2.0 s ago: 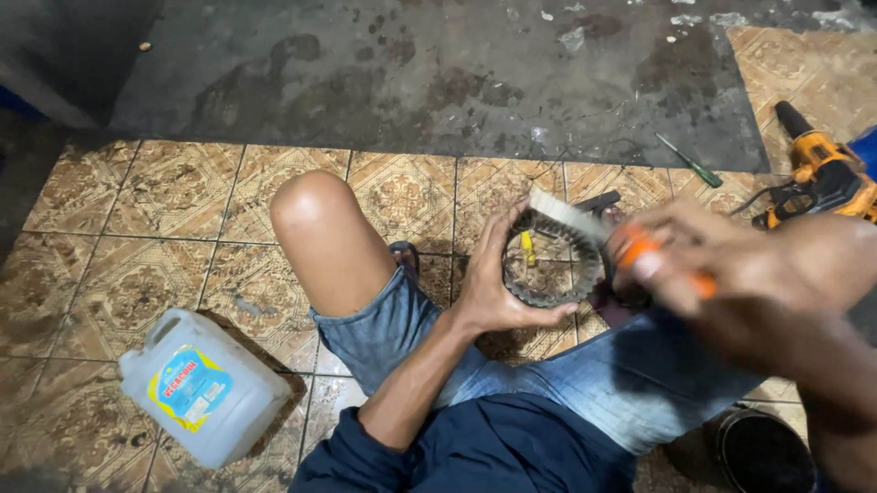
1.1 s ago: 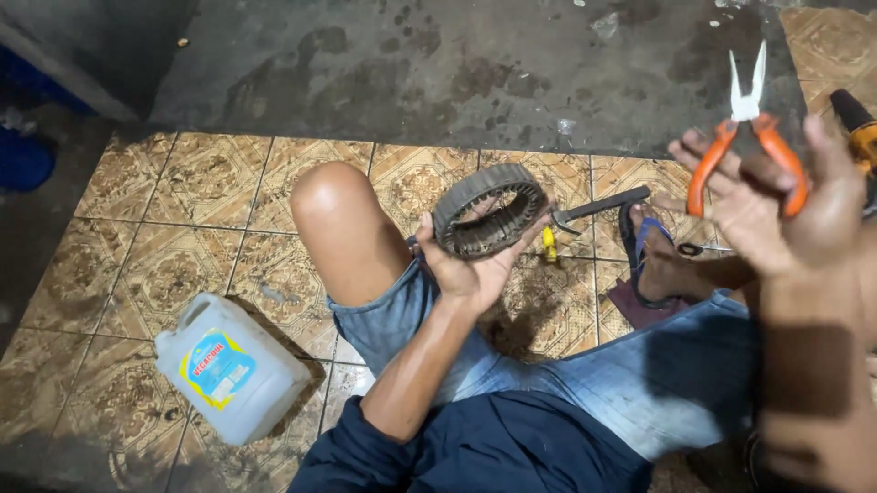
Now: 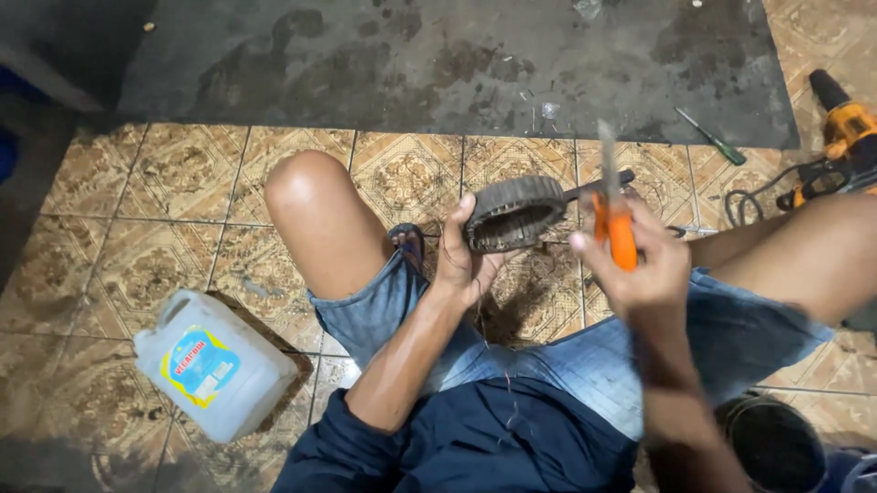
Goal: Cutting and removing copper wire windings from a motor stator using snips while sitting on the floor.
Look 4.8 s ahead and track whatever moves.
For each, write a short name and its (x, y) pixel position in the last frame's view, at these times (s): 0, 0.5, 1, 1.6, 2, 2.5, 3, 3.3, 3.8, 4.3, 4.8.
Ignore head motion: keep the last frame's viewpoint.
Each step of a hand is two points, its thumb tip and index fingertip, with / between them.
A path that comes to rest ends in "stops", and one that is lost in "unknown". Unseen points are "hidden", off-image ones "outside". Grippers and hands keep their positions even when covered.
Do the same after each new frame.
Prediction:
ring-shaped metal motor stator: (515, 215) (511, 200) (507, 220) (491, 202) (482, 200) (526, 216) (538, 231) (542, 239) (553, 250) (559, 263) (560, 253)
orange-handled long-nose pliers: (612, 208) (533, 307) (734, 9) (676, 98) (776, 56) (582, 313) (619, 250) (652, 187) (665, 74) (675, 54) (682, 62)
left hand: (466, 192)/(502, 186) (481, 202)/(499, 177) (456, 207)/(508, 179) (449, 200)/(475, 181) (441, 189)/(468, 181) (492, 215)/(512, 183) (514, 233)/(521, 189) (527, 248)/(523, 206) (526, 253)/(552, 208) (528, 277)/(561, 220) (531, 258)/(562, 232)
right hand: (563, 244)/(580, 233) (509, 362)/(520, 340) (718, 38)/outside (665, 102)/(653, 122) (777, 71)/(746, 55) (589, 331)/(569, 311) (607, 258)/(603, 251) (640, 198)/(625, 190) (622, 122)/(640, 111) (653, 89)/(647, 74) (672, 63)/(664, 45)

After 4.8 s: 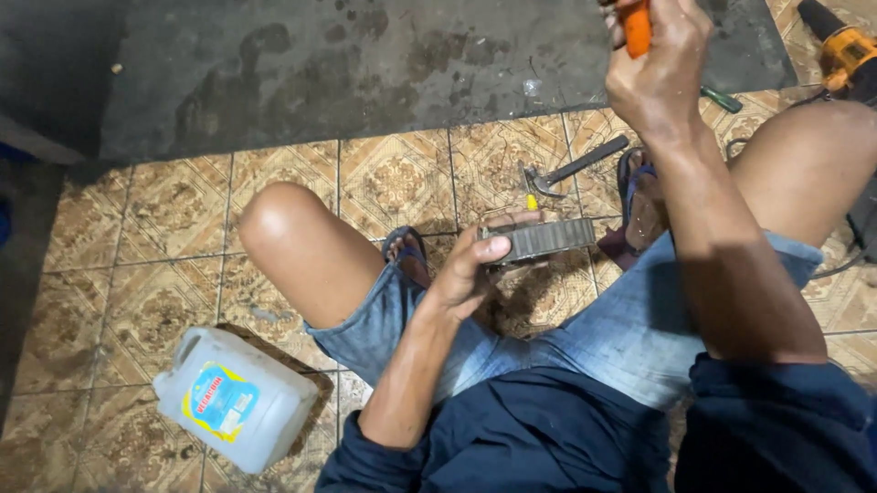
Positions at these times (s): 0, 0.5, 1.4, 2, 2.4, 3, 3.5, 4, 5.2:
ring-shaped metal motor stator: (537, 241) (540, 253) (485, 215) (485, 218) (492, 216) (491, 213) (490, 216) (565, 291) (569, 278)
orange-handled long-nose pliers: (633, 21) (625, 33) (531, 302) (544, 292) (546, 295) (543, 295) (549, 289) (636, 260) (634, 242)
left hand: (506, 252)/(539, 218) (498, 264)/(542, 221) (447, 233)/(478, 185) (418, 219)/(480, 183) (440, 223)/(480, 183) (443, 218)/(475, 183) (444, 226)/(477, 182) (560, 350)/(529, 215) (575, 340)/(541, 229)
right hand: (624, 23)/(611, 6) (602, 20)/(606, 28) (548, 298)/(546, 325) (562, 295)/(532, 289) (558, 290)/(556, 328) (556, 288)/(552, 326) (559, 293)/(560, 321) (625, 292)/(613, 268) (629, 283)/(643, 274)

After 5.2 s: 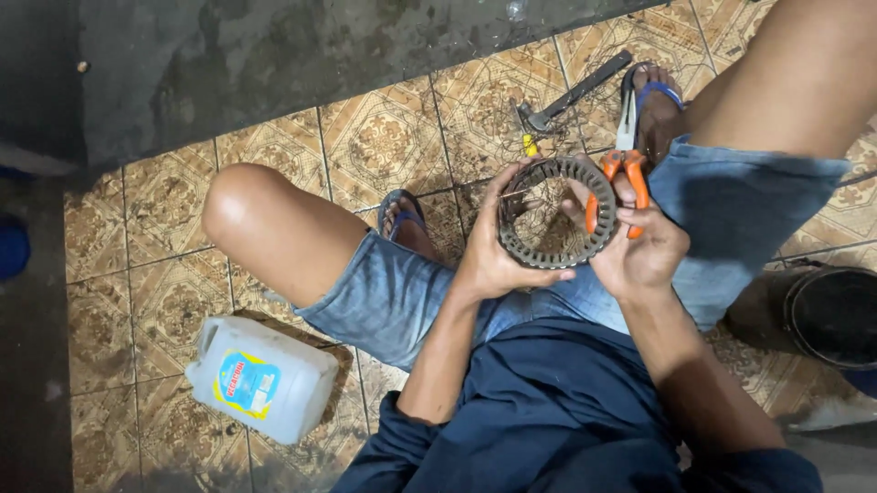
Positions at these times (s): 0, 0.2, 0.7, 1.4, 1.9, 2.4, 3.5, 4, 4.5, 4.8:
ring-shaped metal motor stator: (556, 212) (559, 215) (562, 211) (562, 215) (554, 217) (551, 232) (558, 226) stops
orange-handled long-nose pliers: (623, 160) (632, 158) (628, 153) (623, 157) (631, 156) (643, 163) (638, 157) (630, 154) (617, 157) (614, 157)
left hand: (571, 278)/(521, 163) (567, 282)/(531, 163) (570, 278)/(536, 162) (570, 280)/(534, 167) (554, 288)/(528, 165) (533, 313)/(537, 173) (545, 301)/(536, 175) (545, 298)/(530, 171) (559, 288)/(525, 171) (572, 277)/(525, 170)
right hand: (621, 209)/(637, 196) (627, 194)/(622, 163) (612, 177)/(609, 149) (609, 180)/(604, 155) (624, 187)/(607, 151) (626, 217)/(618, 180) (624, 194)/(620, 177) (618, 187)/(613, 165) (612, 179)/(601, 166) (610, 175)/(600, 171)

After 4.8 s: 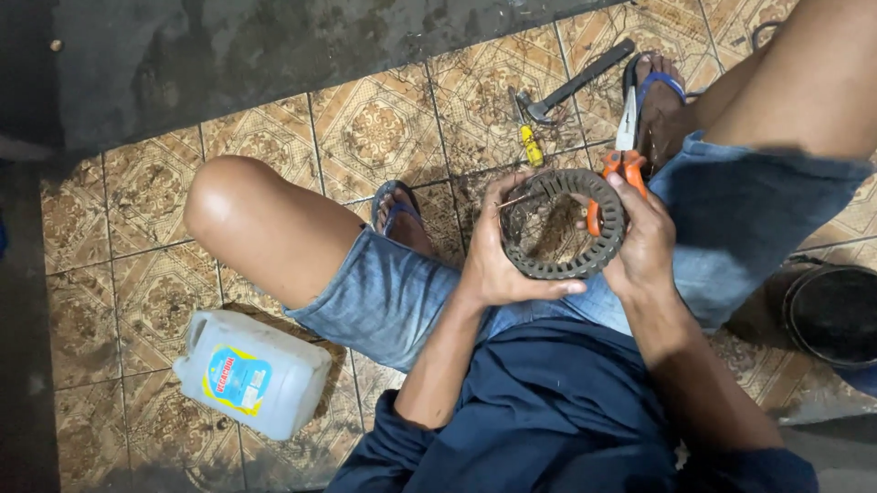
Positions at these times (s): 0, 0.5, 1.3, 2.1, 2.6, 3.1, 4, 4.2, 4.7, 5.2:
ring-shaped metal motor stator: (562, 226) (563, 224) (545, 218) (529, 199) (523, 204) (522, 203) (523, 203) (522, 202) (519, 204) (475, 190)
orange-handled long-nose pliers: (623, 159) (624, 160) (602, 169) (583, 159) (579, 165) (578, 164) (577, 162) (578, 162) (577, 164) (507, 240)
left hand: (578, 289)/(530, 175) (579, 288)/(530, 175) (574, 277)/(516, 179) (556, 243)/(495, 163) (549, 249)/(489, 166) (548, 247)/(492, 168) (547, 247)/(492, 168) (548, 247)/(492, 168) (544, 244)/(485, 161) (513, 229)/(414, 152)
right hand: (619, 178)/(608, 173) (615, 174)/(607, 178) (608, 174)/(588, 187) (591, 167)/(566, 174) (585, 172)/(562, 182) (583, 168)/(561, 177) (584, 169)/(563, 178) (583, 169)/(562, 178) (579, 170)/(562, 178) (532, 233)/(533, 266)

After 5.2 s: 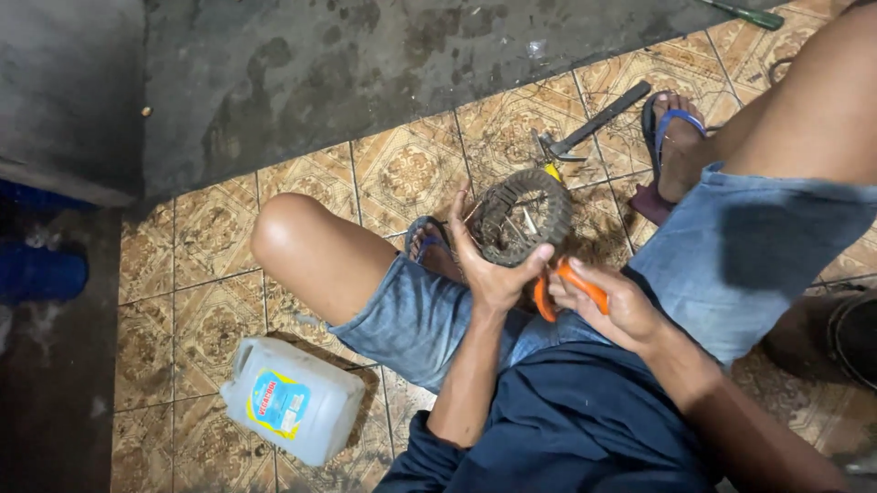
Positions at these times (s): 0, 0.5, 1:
ring-shaped metal motor stator: (521, 219) (538, 234) (546, 242)
orange-handled long-nose pliers: (551, 263) (554, 250) (565, 251)
left hand: (556, 252)/(467, 189) (567, 278)/(480, 188) (575, 293)/(493, 196)
right hand: (574, 256)/(576, 286) (587, 247)/(603, 266) (587, 238)/(599, 255)

